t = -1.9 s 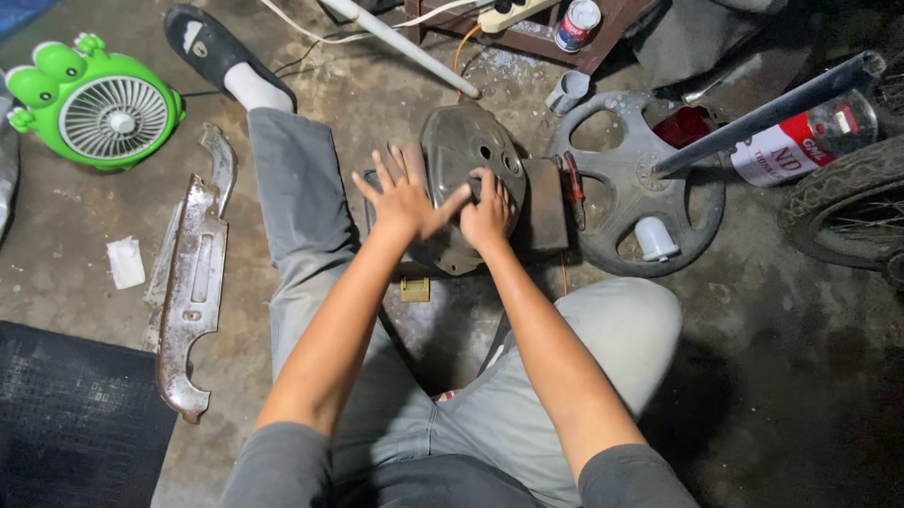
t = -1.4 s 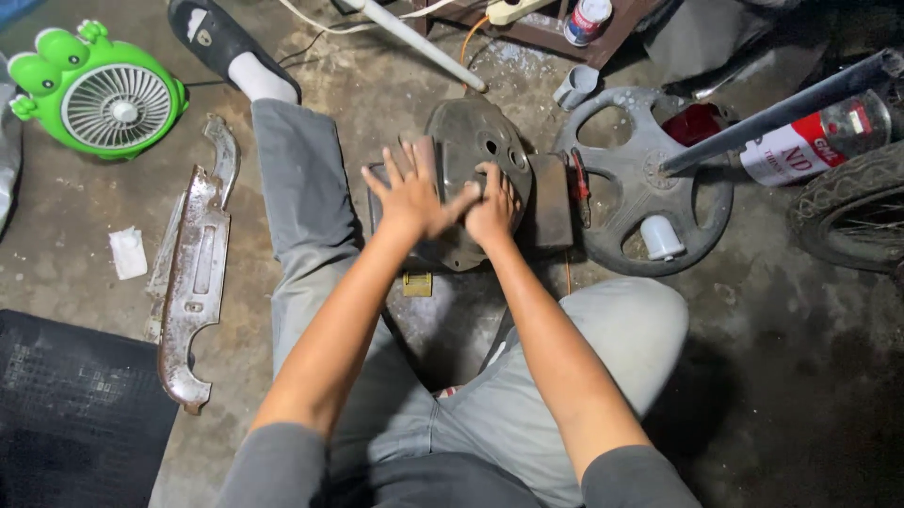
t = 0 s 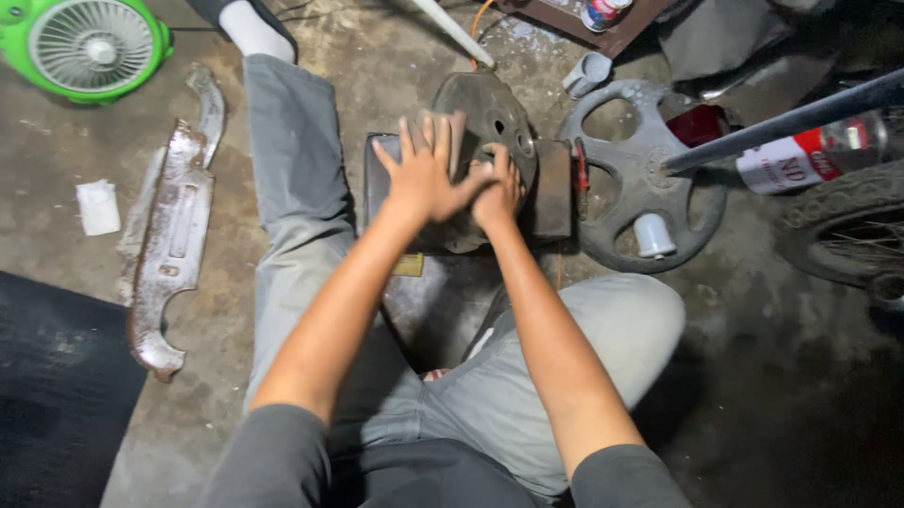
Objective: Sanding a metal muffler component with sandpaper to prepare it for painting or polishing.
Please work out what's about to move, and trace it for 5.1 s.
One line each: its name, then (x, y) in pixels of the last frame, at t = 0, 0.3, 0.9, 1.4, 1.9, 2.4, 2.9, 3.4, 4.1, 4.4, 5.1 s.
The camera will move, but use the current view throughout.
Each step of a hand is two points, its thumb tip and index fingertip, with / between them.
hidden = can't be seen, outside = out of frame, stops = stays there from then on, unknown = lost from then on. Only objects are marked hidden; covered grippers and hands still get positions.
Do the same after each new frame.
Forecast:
brown folded sandpaper: (449, 134) (451, 107) (448, 229) (441, 110) (451, 228) (451, 89) (453, 92) (451, 222) (460, 284) (466, 265) (535, 247)
left hand: (481, 172)/(442, 122) (480, 147)/(458, 94) (494, 270)/(442, 212) (474, 142)/(441, 103) (494, 265)/(437, 208) (480, 107)/(454, 81) (483, 121)/(443, 85) (455, 261)/(453, 204) (464, 313)/(455, 308) (455, 283)/(453, 269) (427, 185)/(428, 169)
right hand: (475, 165)/(485, 149) (471, 169)/(483, 151) (470, 165)/(480, 152) (476, 169)/(485, 149) (471, 166)/(485, 151) (477, 165)/(492, 148) (477, 164)/(494, 146) (478, 163)/(490, 152) (467, 281)/(463, 261) (484, 288)/(487, 260) (536, 263)/(529, 246)

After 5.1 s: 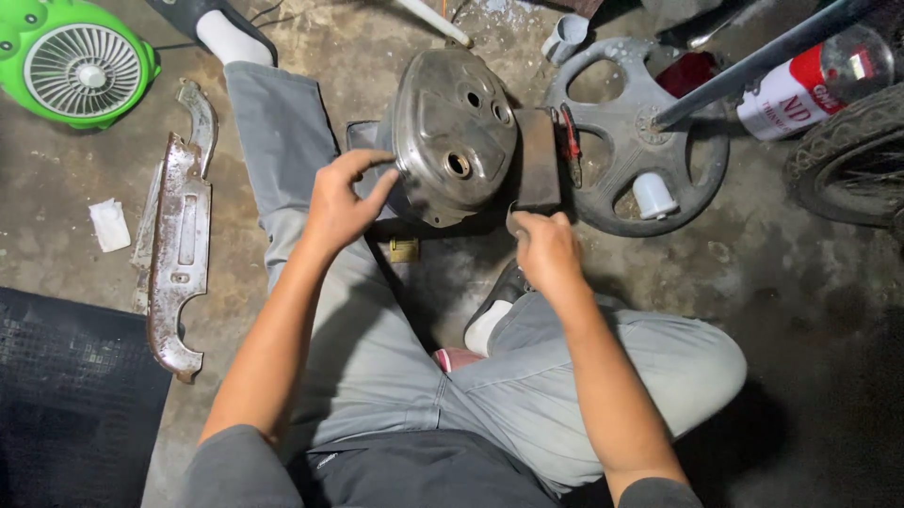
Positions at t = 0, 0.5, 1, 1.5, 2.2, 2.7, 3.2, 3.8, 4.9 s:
brown folded sandpaper: (518, 223) (469, 223) (428, 208) (454, 212) (431, 211) (421, 205) (391, 158) (379, 152) (405, 179)
oval metal muffler component with holes: (449, 137) (440, 130) (426, 128) (433, 132) (437, 135) (441, 130) (444, 130) stops
left hand: (395, 174)/(394, 157) (413, 215)/(406, 197) (429, 218)/(430, 205) (425, 219)/(431, 215) (413, 202)/(400, 164) (428, 210)/(387, 161) (425, 213)/(390, 162) (421, 192)/(395, 157) (412, 189)/(394, 148)
right hand: (521, 239)/(513, 223) (463, 224)/(456, 210) (437, 217)/(422, 199) (463, 229)/(448, 210) (441, 231)/(423, 208) (421, 219)/(418, 198) (383, 183)/(382, 163) (380, 176)/(375, 158) (402, 202)/(397, 180)

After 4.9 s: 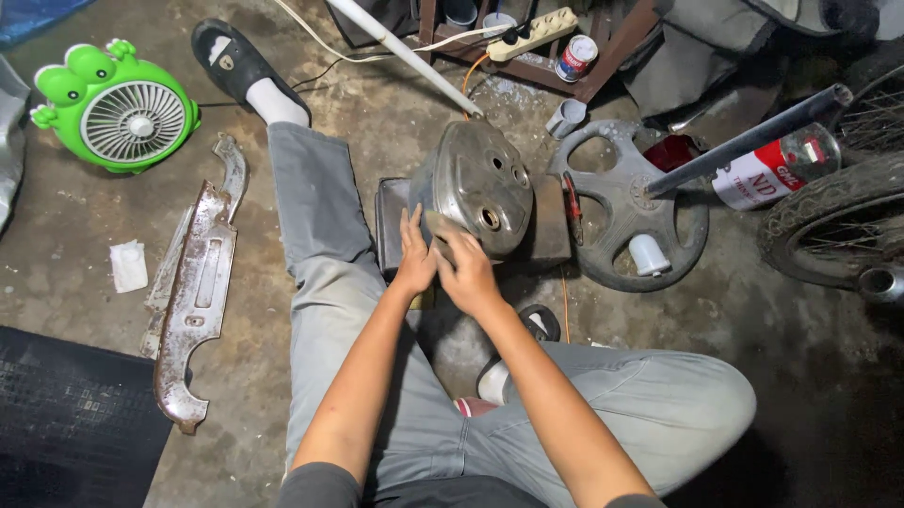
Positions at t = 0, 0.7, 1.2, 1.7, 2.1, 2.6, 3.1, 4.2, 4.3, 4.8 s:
brown folded sandpaper: (439, 229) (424, 213) (436, 202) (444, 222) (483, 261) (454, 229) (430, 213) (515, 263) (512, 260) (523, 255)
left hand: (433, 239)/(418, 201) (423, 201)/(415, 187) (422, 199)/(417, 185) (427, 197)/(422, 181) (421, 196)/(417, 179) (423, 194)/(418, 175) (418, 195)/(414, 172) (424, 211)/(412, 197) (430, 229)/(417, 219) (446, 245)/(427, 238)
right hand: (435, 249)/(433, 229) (428, 236)/(421, 217) (431, 208)/(428, 193) (448, 233)/(439, 217) (486, 267)/(471, 251) (451, 241)/(448, 225) (438, 230)/(427, 218) (517, 281)/(509, 265) (513, 275)/(506, 261) (529, 270)/(517, 252)

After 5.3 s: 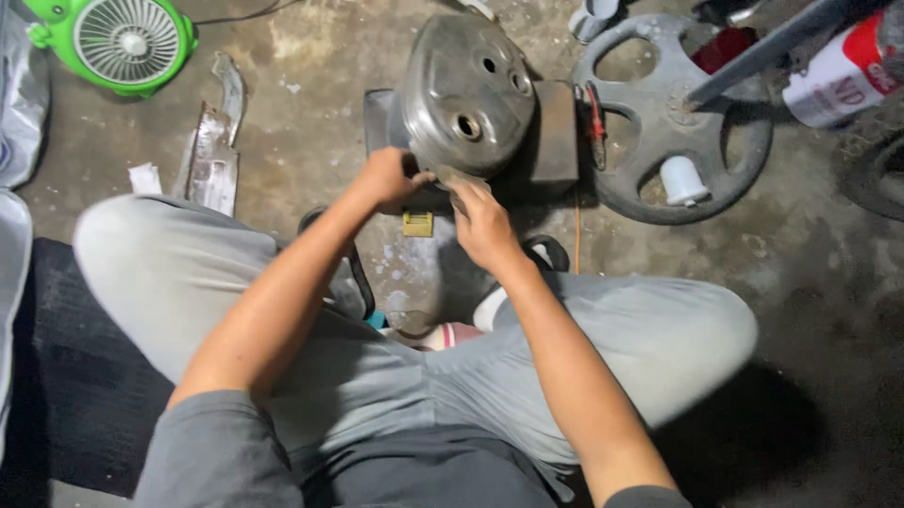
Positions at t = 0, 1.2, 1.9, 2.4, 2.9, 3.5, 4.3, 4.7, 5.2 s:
brown folded sandpaper: (460, 182) (427, 164) (413, 140) (396, 129) (424, 158) (449, 189) (410, 143) (469, 197) (473, 192)
left hand: (428, 178)/(414, 173) (425, 183)/(437, 183) (428, 182)/(438, 171) (425, 186)/(433, 184) (426, 183)/(438, 174) (429, 184)/(440, 180) (427, 183)/(440, 187) (421, 182)/(438, 182) (421, 179)/(438, 179)
right hand: (456, 205)/(445, 185) (417, 169)/(410, 153) (410, 153)/(422, 142) (396, 135)/(389, 116) (420, 169)/(419, 157) (445, 194)/(440, 184) (403, 151)/(409, 163) (467, 201)/(464, 199) (470, 209)/(466, 193)

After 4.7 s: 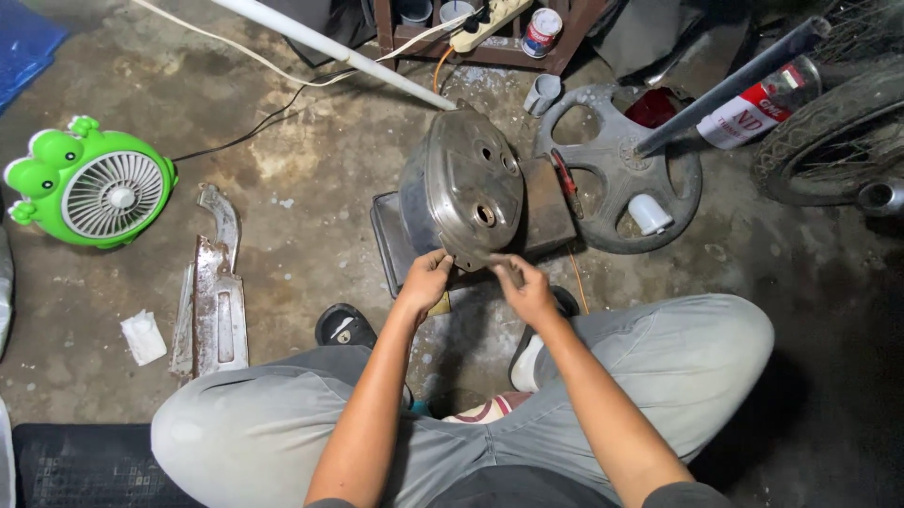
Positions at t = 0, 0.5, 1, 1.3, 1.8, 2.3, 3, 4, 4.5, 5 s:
brown folded sandpaper: (497, 262) (501, 257) (501, 257) (505, 252) (511, 252) (509, 251) (495, 263) (507, 259) (509, 260) (515, 257)
right hand: (496, 266)/(491, 265) (501, 273)/(495, 260) (509, 273)/(491, 254) (509, 271)/(490, 252) (518, 271)/(498, 250) (514, 273)/(496, 250) (489, 284)/(481, 256) (493, 275)/(494, 252) (478, 268)/(491, 257) (493, 266)/(498, 255)

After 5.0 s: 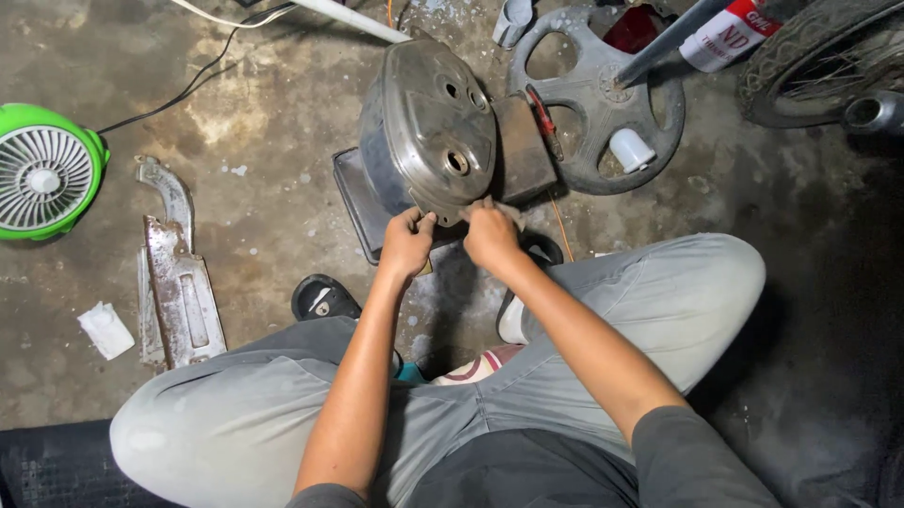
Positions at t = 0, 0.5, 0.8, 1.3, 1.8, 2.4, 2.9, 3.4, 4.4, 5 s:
brown folded sandpaper: (494, 213) (495, 210) (496, 207) (475, 213) (469, 213) (477, 211) (541, 144) (519, 154) (477, 203) (487, 184)
right hand: (472, 226)/(477, 213) (483, 232)/(483, 220) (486, 227)/(479, 203) (482, 234)/(467, 222) (477, 235)/(462, 220) (484, 230)/(476, 206) (551, 166)/(537, 150) (546, 177)/(512, 160) (484, 234)/(460, 191) (474, 246)/(473, 176)

